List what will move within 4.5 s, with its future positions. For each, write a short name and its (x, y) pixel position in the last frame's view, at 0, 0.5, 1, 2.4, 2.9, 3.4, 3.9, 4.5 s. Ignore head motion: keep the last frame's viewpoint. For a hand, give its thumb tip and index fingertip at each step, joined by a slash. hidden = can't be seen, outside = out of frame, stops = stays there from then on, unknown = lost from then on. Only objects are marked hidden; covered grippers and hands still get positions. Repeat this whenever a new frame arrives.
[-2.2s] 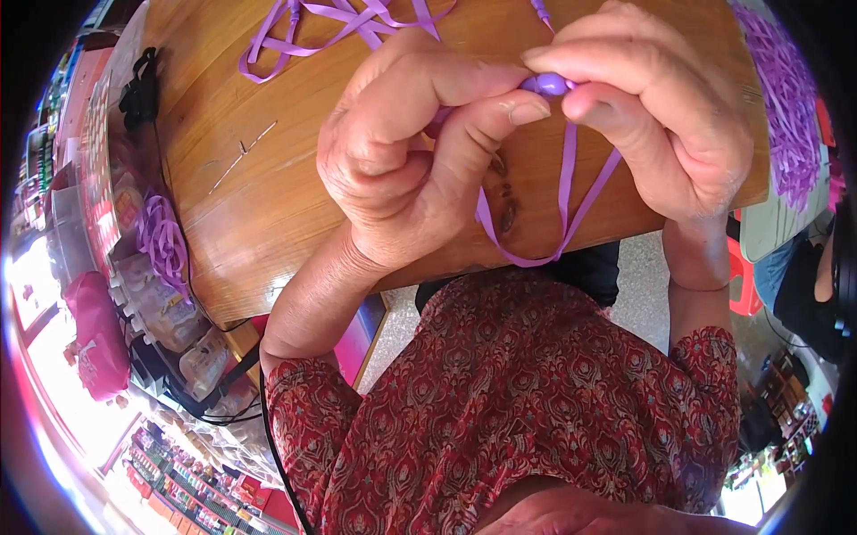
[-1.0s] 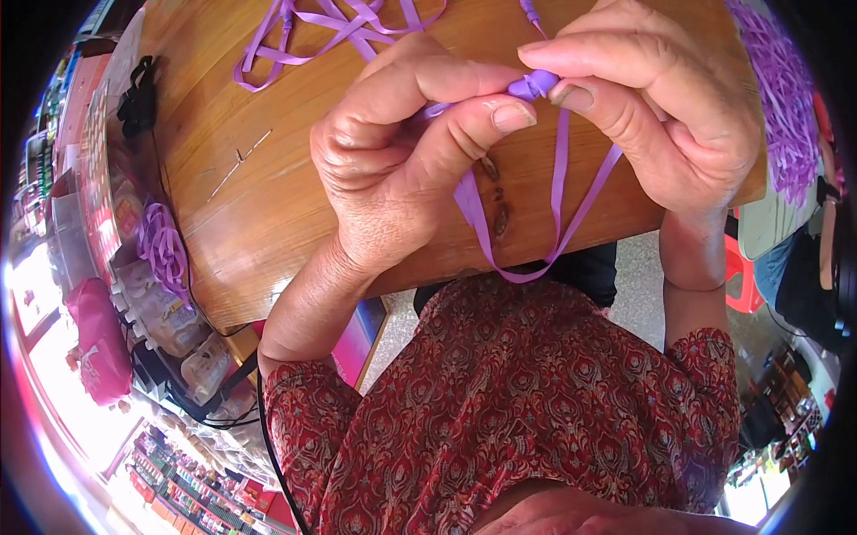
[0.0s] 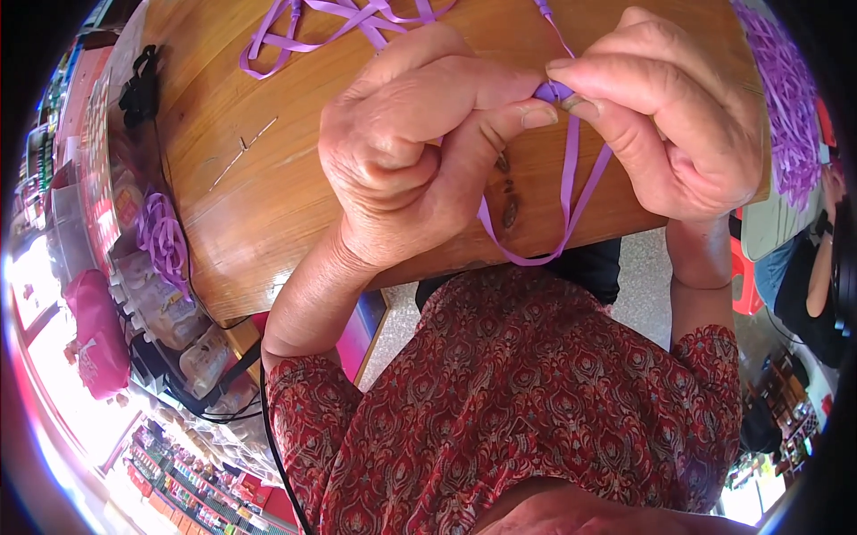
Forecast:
purple ribbon with beads: (553, 92) (538, 69) (538, 48) (181, 373) (141, 393) (137, 254) (140, 260) (149, 297)
left hand: (522, 103)/(530, 81) (508, 87)/(510, 70) (488, 74)/(480, 44) (87, 244)/(130, 228) (93, 379)/(92, 363) (134, 221)/(113, 227) (170, 210)/(119, 210) (260, 134)/(225, 109)
right hand: (536, 102)/(511, 33) (563, 94)/(543, 30) (595, 50)/outside (510, 315)/(462, 219) (228, 181)/(217, 164) outside outside outside

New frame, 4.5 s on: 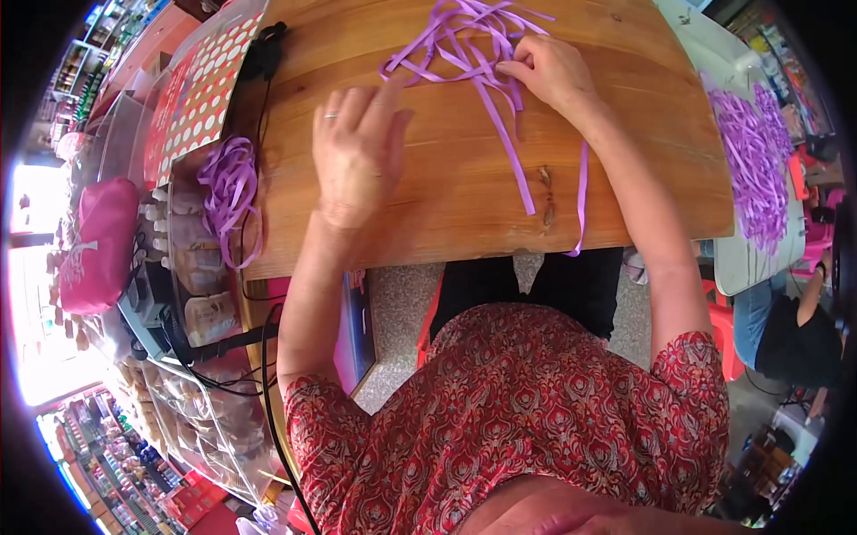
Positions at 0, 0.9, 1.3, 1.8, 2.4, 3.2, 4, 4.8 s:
purple ribbon with beads: hidden (493, 51) (561, 51) (548, 46) (599, 86) (599, 82) (604, 89) (595, 90)
left hand: (402, 113)/(396, 83) (483, 23)/outside (550, 57)/(557, 31) (412, 37)/(419, 29) (579, 81)/(589, 50) (581, 86)/(574, 72) (595, 99)/(593, 93) (588, 89)/(585, 84)
right hand: (506, 65)/(525, 59) (513, 60)/(520, 53) (579, 49)/(572, 38) (656, 83)/(647, 73) (612, 91)/(600, 76) (633, 78)/(625, 67) (633, 84)/(630, 72) (613, 96)/(605, 86)

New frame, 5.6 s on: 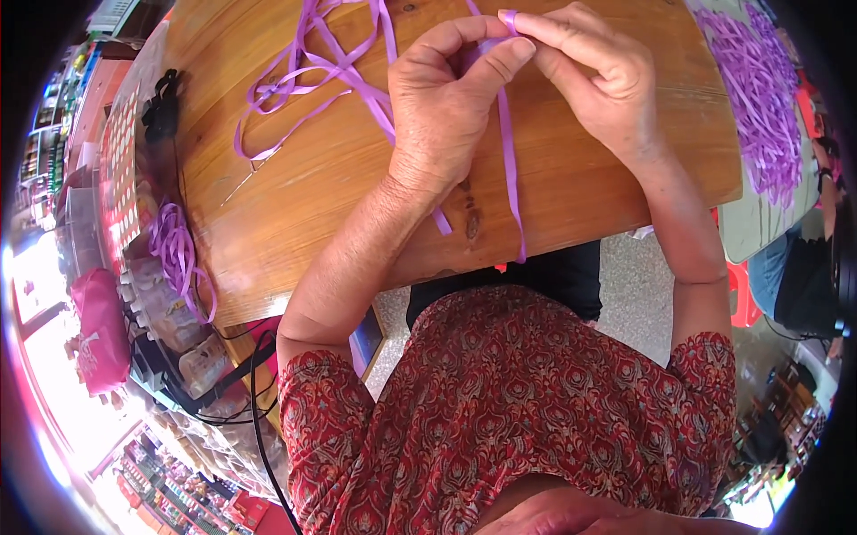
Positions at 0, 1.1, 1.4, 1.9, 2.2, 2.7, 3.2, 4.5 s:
purple ribbon with beads: (506, 29) (494, 44) (512, 44) (513, 40) (519, 42) (521, 34) (535, 43) (523, 47)
left hand: (517, 45)/(513, 29) (499, 52)/(501, 49) (510, 49)/(504, 47) (517, 51)/(512, 45) (506, 49)/(509, 38) (503, 41)/(507, 36) (519, 55)/(524, 39) (510, 44)/(516, 52)
right hand: (545, 45)/(518, 10) (537, 71)/(515, 41) (546, 46)/(549, 12) (536, 49)/(530, 44) (546, 38)/(527, 42) (559, 37)/(553, 8) (567, 38)/(566, 33) (550, 75)/(563, 51)

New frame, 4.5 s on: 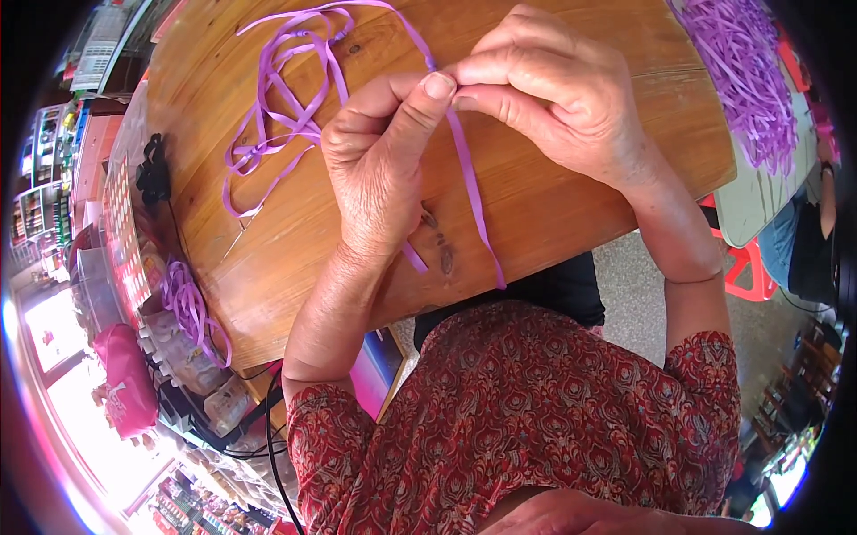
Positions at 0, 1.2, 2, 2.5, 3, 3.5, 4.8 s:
purple ribbon with beads: (449, 83) (451, 78) (336, 188) (286, 144) (433, 72) (341, 103) (416, 63)
left hand: (439, 81)/(450, 85) (433, 70)/(432, 83) unknown
right hand: (479, 109)/(483, 83) (482, 77)/(475, 68) (461, 104)/(443, 96) (521, 28)/(492, 13) (465, 35)/(437, 29) (495, 17)/(480, 13) (532, 14)/outside

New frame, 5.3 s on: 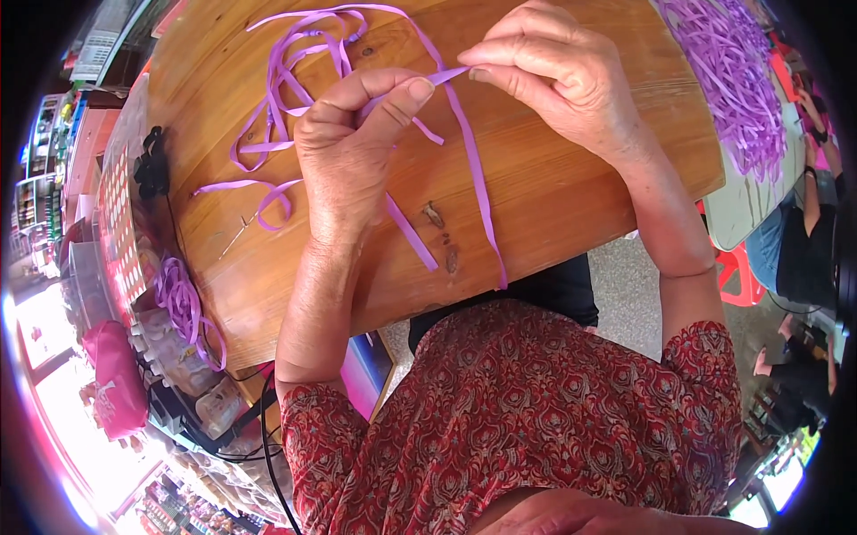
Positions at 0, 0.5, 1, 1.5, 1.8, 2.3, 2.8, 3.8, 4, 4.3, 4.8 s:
purple ribbon with beads: (439, 78) (446, 71) (436, 78) (433, 88) (441, 92) (450, 113) (441, 94) (447, 87) (446, 87) (460, 93) (466, 89)
left hand: (421, 87)/(417, 78) (428, 89)/(423, 73) (444, 103)/(440, 82) (443, 96)/(445, 86) (440, 103)/(447, 89) (446, 109)/(448, 101) (445, 101)/(441, 93) (434, 101)/(442, 84) (441, 97)/(451, 80) (462, 117)/(456, 91) (453, 113)/(450, 93)
right hand: (483, 63)/(481, 52) (491, 85)/(451, 64) (477, 91)/(456, 72) (467, 109)/(451, 69) (473, 111)/(445, 72) (492, 115)/(461, 88) (477, 100)/(471, 80) (489, 93)/(472, 66) (491, 94)/(493, 87) (500, 109)/(508, 107) (516, 101)/(522, 97)

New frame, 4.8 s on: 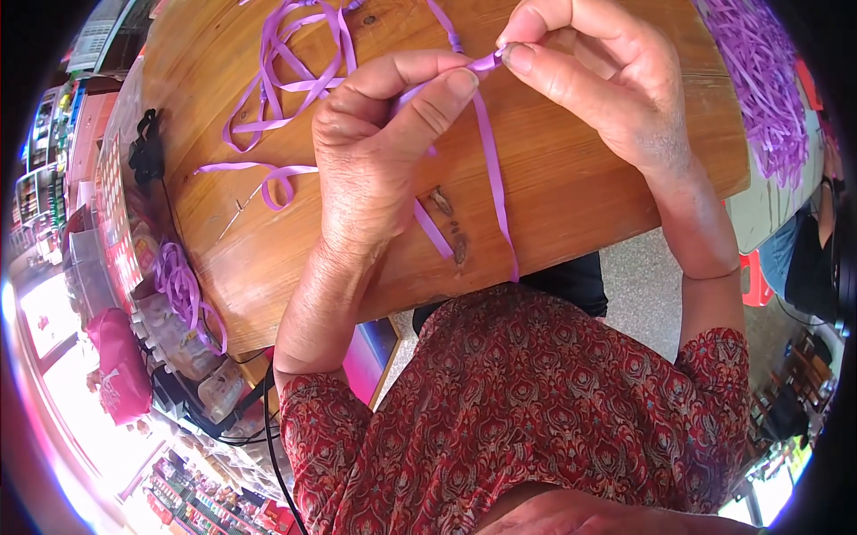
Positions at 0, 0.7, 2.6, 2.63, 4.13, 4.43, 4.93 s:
purple ribbon with beads: (482, 64) (456, 69) (376, 137) (378, 135) (470, 142) (453, 142) (383, 127)
left hand: (466, 91)/(463, 67) (439, 75)/(439, 65) (342, 163)/(335, 143) (345, 161)/(338, 142) (249, 250)/(240, 251) (212, 260)/(205, 260) (165, 269)/(175, 265)
right hand: (544, 82)/(552, 78) (514, 62)/(500, 43) (492, 36)/(467, 1) (483, 47)/(459, 15) (741, 105)/(749, 100) (765, 122)/(771, 117) (776, 112)/(774, 99)

